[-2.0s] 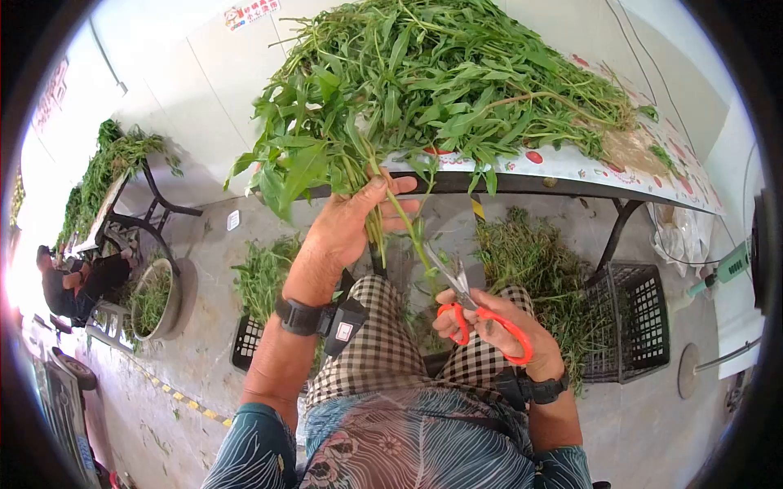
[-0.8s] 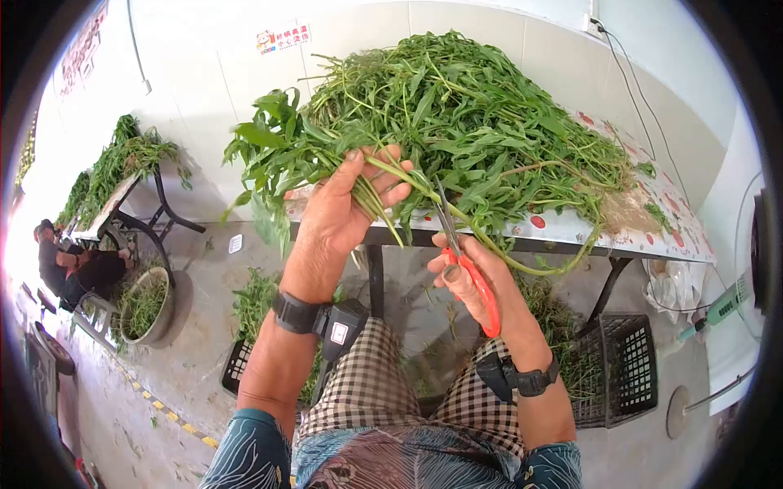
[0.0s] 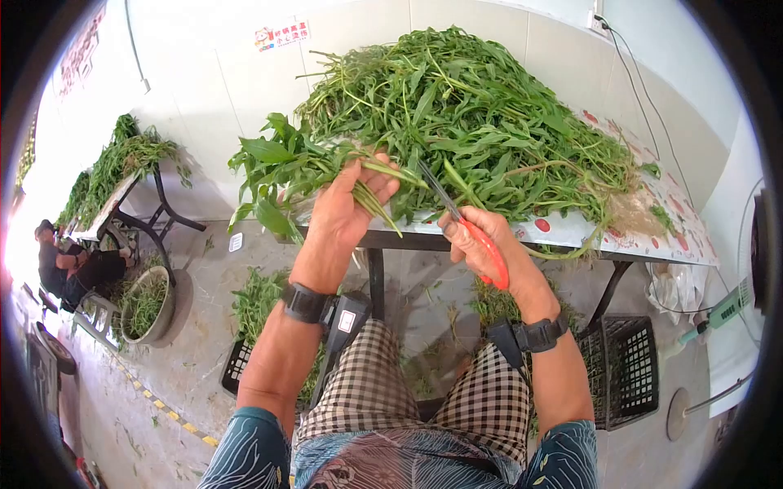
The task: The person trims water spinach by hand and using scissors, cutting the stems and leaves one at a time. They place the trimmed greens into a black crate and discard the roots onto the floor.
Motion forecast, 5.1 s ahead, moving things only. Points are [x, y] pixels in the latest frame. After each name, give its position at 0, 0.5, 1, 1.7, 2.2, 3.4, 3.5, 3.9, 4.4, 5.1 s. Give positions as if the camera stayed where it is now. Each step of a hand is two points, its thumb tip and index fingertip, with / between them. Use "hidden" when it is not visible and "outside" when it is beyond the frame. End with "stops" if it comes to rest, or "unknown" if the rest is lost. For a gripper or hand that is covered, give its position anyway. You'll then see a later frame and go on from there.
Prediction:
orange-handled scissors: [465, 227] [462, 239] [469, 243] [588, 334] [521, 337] [500, 314] [492, 319] [490, 330] [490, 341] [530, 303]
bunch of trimmed water spinach: [306, 169] [370, 103] [445, 105] [347, 115] [299, 168] [239, 213] [235, 254] [301, 287] [291, 271] [329, 270]
long curved water spinach stem: [514, 241] [514, 241] [514, 241] [474, 250] [415, 280] [401, 286] [386, 296] [385, 306] [382, 311] [412, 320]
left hand: [354, 161]/[370, 154] [404, 151]/[405, 149] [457, 159]/[448, 155] [363, 151]/[359, 154] [308, 209]/[308, 202] [263, 229]/[274, 227] [259, 256]/[272, 253] [323, 285]/[342, 265] [329, 288]/[335, 283] [364, 303]/[370, 298]
right hand: [446, 226]/[447, 231] [449, 251]/[451, 246] [450, 253]/[451, 244] [586, 333]/[577, 322] [522, 353]/[508, 323] [498, 313]/[483, 322] [487, 320]/[473, 327] [478, 330]/[469, 331] [475, 342]/[469, 337] [509, 301]/[518, 277]

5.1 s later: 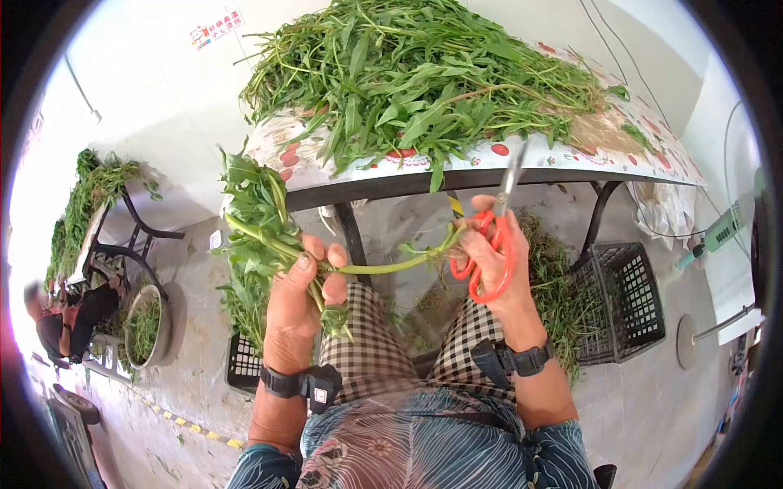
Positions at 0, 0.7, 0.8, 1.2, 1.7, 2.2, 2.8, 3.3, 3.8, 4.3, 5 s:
orange-handled scissors: [495, 230] [504, 248] [488, 278] [447, 255] [456, 252] [462, 245] [457, 248] [455, 252] [451, 244] [446, 259] [461, 260]
bunch of trimmed water spinach: [267, 232] [261, 225] [264, 224] [277, 227] [272, 228] [284, 227] [289, 227] [293, 225] [307, 226] [345, 241] [335, 250]
long curved water spinach stem: [367, 269] [352, 233] [352, 229] [360, 241] [359, 244] [365, 248] [370, 248] [370, 242] [387, 242] [409, 248] [390, 247]
left hand: [307, 259]/[315, 253] [307, 239]/[318, 234] [305, 237]/[318, 231] [315, 246]/[331, 240] [309, 250]/[325, 244] [316, 253]/[335, 248] [315, 252]/[339, 249] [322, 251]/[339, 247] [337, 250]/[353, 256] [371, 256]/[392, 260] [354, 259]/[365, 265]
right hand: [470, 230]/[477, 205] [483, 263]/[499, 218] [465, 296]/[482, 236] [424, 282]/[449, 222] [433, 264]/[457, 218] [442, 251]/[460, 205] [434, 261]/[452, 221] [430, 272]/[449, 222] [429, 244]/[453, 196] [422, 255]/[416, 225] [468, 259]/[422, 239]

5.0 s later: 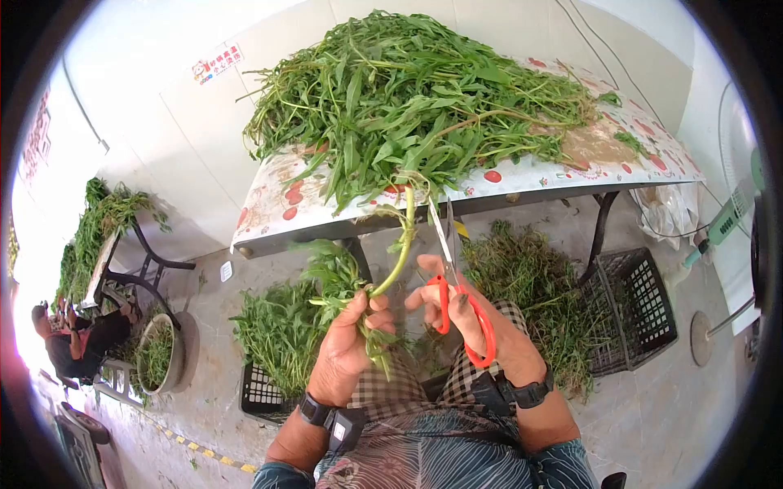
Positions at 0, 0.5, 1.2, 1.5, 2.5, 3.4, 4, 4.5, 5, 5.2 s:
orange-handled scissors: [455, 289] [452, 293] [466, 283] [475, 310] [464, 315] [494, 296] [467, 299] [504, 254] [526, 279] [530, 281]
bunch of trimmed water spinach: [340, 284] [347, 284] [365, 296] [328, 290] [337, 285] [343, 287] [347, 289] [327, 287] [323, 298] [320, 306]
long curved water spinach stem: [391, 279] [405, 285] [422, 294] [384, 274] [393, 290] [392, 284] [402, 288] [405, 315] [407, 290] [425, 281]
left hand: [358, 292]/[368, 297] [368, 301]/[378, 295] [382, 306]/[395, 306] [348, 288]/[360, 288] [353, 296]/[368, 291] [354, 292]/[365, 298] [359, 296]/[373, 295] [367, 308]/[378, 306] [355, 313]/[371, 309] [348, 316]/[366, 320]
right hand: [459, 289]/[420, 270] [438, 297]/[433, 278] [462, 273]/[436, 267] [514, 302]/[437, 301] [492, 296]/[425, 321] [551, 287]/[454, 270] [460, 308]/[445, 285] [492, 248]/[490, 230] [516, 268]/[513, 254] [515, 272]/[515, 257]

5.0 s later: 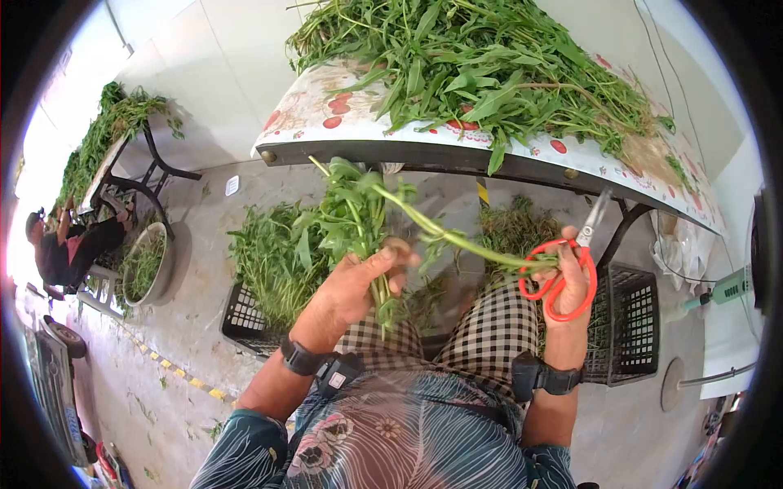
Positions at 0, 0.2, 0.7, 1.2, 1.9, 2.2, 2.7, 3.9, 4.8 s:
orange-handled scissors: [573, 259] [575, 263] [477, 271] [466, 277] [458, 283] [478, 273] [486, 271] [483, 277] [514, 276]
bunch of trimmed water spinach: [355, 222] [348, 231] [360, 236] [356, 225] [417, 237] [440, 234] [449, 234] [447, 238] [409, 224]
long curved water spinach stem: [447, 236] [469, 231] [422, 253] [379, 217] hidden hidden hidden hidden hidden
left hand: [390, 247]/[405, 246] [380, 250]/[396, 258] [390, 246]/[412, 244] [380, 243]/[392, 236] [433, 311]/[431, 291] [446, 313]/[447, 293] [438, 303]/[441, 283] [439, 313]/[447, 307] [372, 301]/[397, 283]
right hand: [566, 245]/[564, 230] [565, 249]/[566, 234] [450, 286]/[459, 255] [442, 289]/[446, 264] [432, 279]/[451, 246] [457, 266]/[466, 241] [466, 264]/[470, 244] [465, 268]/[465, 268] [518, 261]/[504, 256]

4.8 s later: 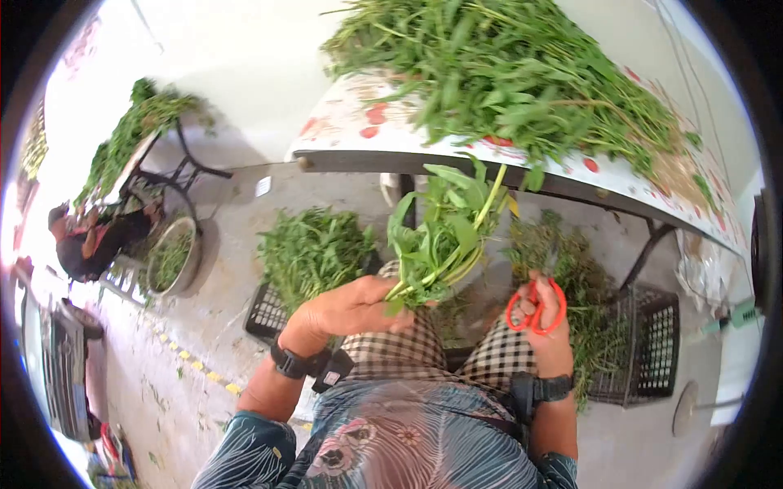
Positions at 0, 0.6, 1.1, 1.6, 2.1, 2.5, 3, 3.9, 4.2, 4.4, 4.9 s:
orange-handled scissors: [541, 293] [528, 303] [524, 302] [512, 301] [509, 300] [504, 295] [505, 296] [549, 297] [535, 299] [539, 304] [546, 297]
bunch of trimmed water spinach: [443, 238] [289, 239] [258, 245] [256, 230] [284, 249] [286, 246] [304, 241] hidden hidden hidden hidden
left hand: [402, 313]/[428, 296] [286, 284]/[298, 276] [264, 273]/[269, 274] [264, 261]/[268, 257] [300, 280]/[294, 281] [298, 271]/[292, 270] [318, 277]/[318, 265] [323, 250]/[330, 248] [337, 250]/[347, 247] [332, 259]/[342, 257] [331, 264]/[341, 262]
right hand: [546, 278]/[532, 273] [532, 285]/[525, 282] [526, 286]/[519, 284] [512, 284]/[505, 282] [508, 286]/[502, 283] [502, 282]/[497, 281] [503, 285]/[499, 283] [553, 286]/[546, 281] [538, 285]/[531, 281] [542, 290]/[537, 286] [550, 285]/[543, 278]

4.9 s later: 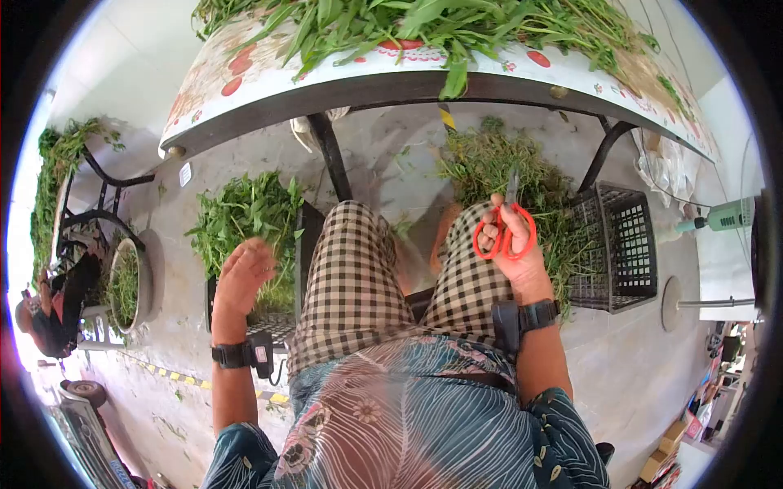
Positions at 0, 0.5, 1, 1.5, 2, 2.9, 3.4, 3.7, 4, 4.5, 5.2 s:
orange-handled scissors: [505, 224] [517, 227] [488, 218] [529, 260] [675, 52] hidden outside outside outside outside [534, 236]
left hand: [249, 249]/[260, 242] [266, 222]/[280, 212] [310, 210]/[328, 205] [315, 139]/[346, 135] [422, 1]/[440, 4] [436, 4]/[440, 15] outside/[441, 13] [456, 61]/[467, 65] [478, 209]/[479, 182] [446, 193]/[443, 179] [381, 195]/[403, 196]
right hand: [508, 210]/[498, 201] [520, 211]/[510, 202] [486, 209]/[476, 200] [529, 270]/[504, 251] [662, 51]/[660, 39] unknown

